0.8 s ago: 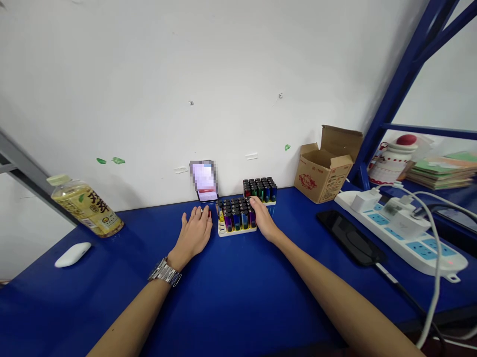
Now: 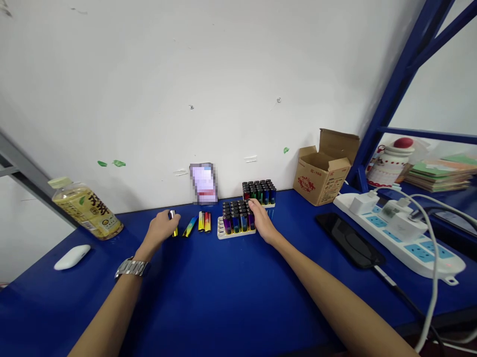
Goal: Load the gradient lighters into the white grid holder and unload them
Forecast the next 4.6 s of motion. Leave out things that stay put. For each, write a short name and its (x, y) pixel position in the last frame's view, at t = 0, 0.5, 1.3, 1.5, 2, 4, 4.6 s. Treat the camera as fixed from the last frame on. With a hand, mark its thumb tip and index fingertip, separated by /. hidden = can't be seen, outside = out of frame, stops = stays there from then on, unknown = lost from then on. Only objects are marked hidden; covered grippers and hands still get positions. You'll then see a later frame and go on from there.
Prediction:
left hand: (179, 212)/(177, 217) (196, 214)/(188, 209) (226, 224)/(224, 227) (230, 223)/(227, 222) (226, 219)/(223, 218) (215, 233)/(213, 219) (216, 232)/(213, 215)

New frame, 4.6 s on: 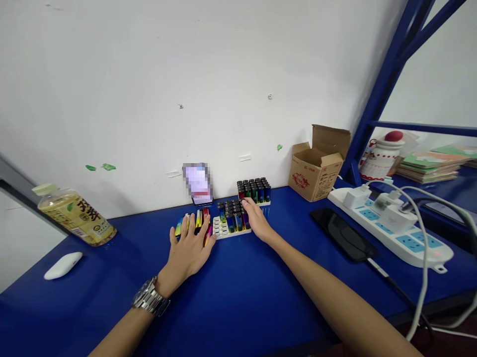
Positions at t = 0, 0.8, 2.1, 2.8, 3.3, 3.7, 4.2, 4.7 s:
left hand: (211, 233)/(208, 216) (208, 218)/(205, 201) (210, 200)/(212, 203) (235, 221)/(234, 203) (225, 200)/(227, 200) (216, 194)/(217, 198) (218, 203)/(210, 204) (228, 207)/(220, 211)

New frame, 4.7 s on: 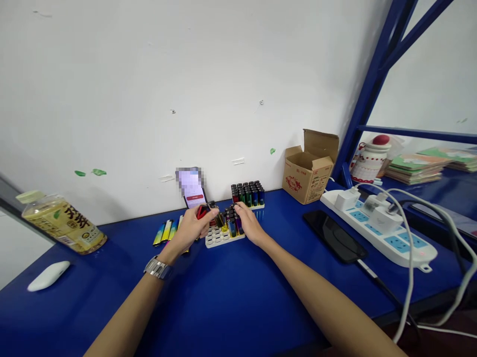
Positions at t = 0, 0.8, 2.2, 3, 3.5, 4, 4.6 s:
left hand: (221, 212)/(214, 216) (193, 221)/(188, 226) (216, 203)/(216, 207) (216, 204)/(218, 213) (219, 216)/(213, 215) (225, 218)/(221, 212) (209, 204)/(203, 215)

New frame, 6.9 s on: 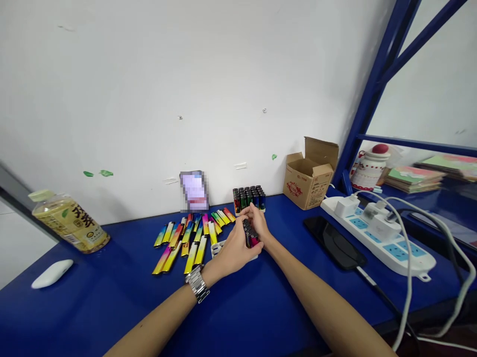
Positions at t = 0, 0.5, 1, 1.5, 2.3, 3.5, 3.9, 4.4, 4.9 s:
white grid holder: (222, 249) (230, 234) (226, 227) (241, 220) (241, 236) (251, 236) (234, 254) (221, 271) (214, 276)
magenta-yellow gradient lighter: hidden hidden hidden hidden (222, 249) (245, 290) (219, 270) (191, 232) (185, 238)
blue-yellow gradient lighter: hidden hidden hidden hidden hidden (235, 230) (235, 230) (242, 231) (246, 231)
bunch of gradient lighters: (250, 234) (222, 210) (214, 210) hidden hidden hidden hidden hidden hidden
left hand: (262, 242)/(254, 219) (227, 203)/(224, 205) (219, 198)/(220, 203) unknown
right hand: (249, 200)/(242, 215) (245, 204)/(237, 208) (223, 224)/(228, 200) (236, 220)/(236, 197) (239, 244)/(232, 226) (255, 211)/(246, 216) (258, 230)/(251, 225) (254, 273)/(239, 254) (237, 226)/(245, 227)

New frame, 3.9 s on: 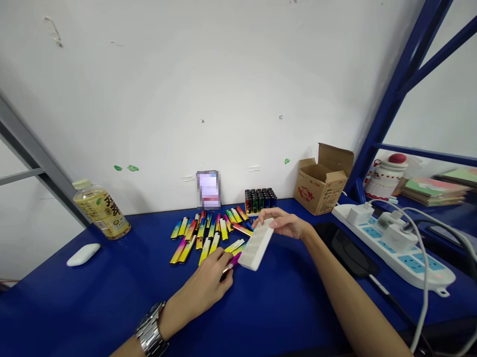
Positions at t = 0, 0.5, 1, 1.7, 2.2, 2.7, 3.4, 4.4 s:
white grid holder: (256, 245) (242, 263) (245, 267) stops
magenta-yellow gradient lighter: (230, 265) (206, 227) (201, 232) (204, 234) (216, 242) (214, 247) (221, 246) (225, 248)
blue-yellow gradient lighter: (248, 226) (254, 229) (258, 231) (261, 216) (260, 217) (251, 226) (234, 242) (233, 247)
left hand: (231, 267)/(235, 265) (216, 226)/(208, 227) (211, 224)/(205, 241) (213, 227)/(209, 239) (217, 232)/(216, 240) (216, 238)/(213, 245) (218, 240)/(219, 243) (217, 243)/(212, 250)
right hand: (272, 229)/(265, 224) (265, 271)/(251, 251) (249, 225)/(256, 227) (260, 222)/(260, 220) (258, 204)/(261, 223) unknown

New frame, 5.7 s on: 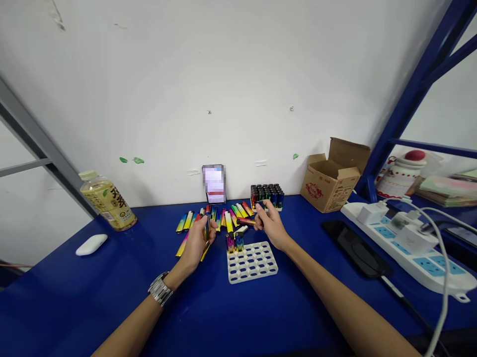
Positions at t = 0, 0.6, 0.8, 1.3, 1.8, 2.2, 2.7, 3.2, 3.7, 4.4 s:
blue-yellow gradient lighter: (260, 211) (265, 216) (265, 216) (263, 219) (263, 218) (253, 220) (248, 239) stops
dark-topped gradient lighter: (207, 227) (205, 233) (206, 233) (205, 233) (209, 231) (208, 228) (209, 231) (222, 225) hidden hidden
white-yellow gradient lighter: hidden hidden hidden hidden hidden hidden hidden (231, 221) (261, 220) (257, 235)
left hand: (207, 214)/(216, 226) (206, 222)/(206, 241) (206, 221)/(207, 241) (207, 223)/(207, 241) (206, 214)/(213, 238) (204, 213)/(217, 224) (205, 213)/(217, 223) (224, 230)/(227, 211) (239, 246)/(238, 230) (232, 234)/(231, 228)
right hand: (257, 204)/(257, 209) (267, 200)/(264, 220) (265, 203)/(262, 221) (262, 206)/(262, 224) (260, 205)/(262, 222) (251, 209)/(250, 219) (244, 231)/(262, 242) (236, 229)/(233, 224) (264, 213)/(266, 219) (252, 237)/(256, 238)

